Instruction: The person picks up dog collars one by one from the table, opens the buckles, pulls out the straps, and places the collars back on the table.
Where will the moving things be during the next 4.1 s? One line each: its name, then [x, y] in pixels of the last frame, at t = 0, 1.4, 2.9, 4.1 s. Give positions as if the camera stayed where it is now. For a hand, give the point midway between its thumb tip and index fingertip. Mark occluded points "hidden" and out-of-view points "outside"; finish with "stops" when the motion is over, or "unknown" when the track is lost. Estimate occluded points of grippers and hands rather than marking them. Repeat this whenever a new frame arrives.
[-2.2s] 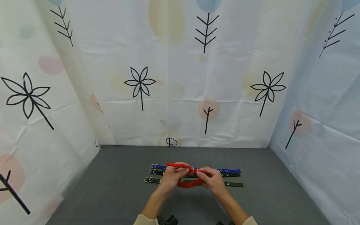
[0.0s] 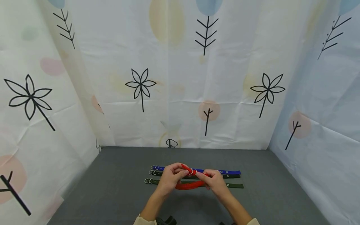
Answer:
red dog collar: [190, 186] [190, 201] [196, 171] [195, 165]
left hand: [188, 172] [187, 183] [154, 161] [157, 159]
right hand: [199, 180] [199, 191] [238, 163] [237, 167]

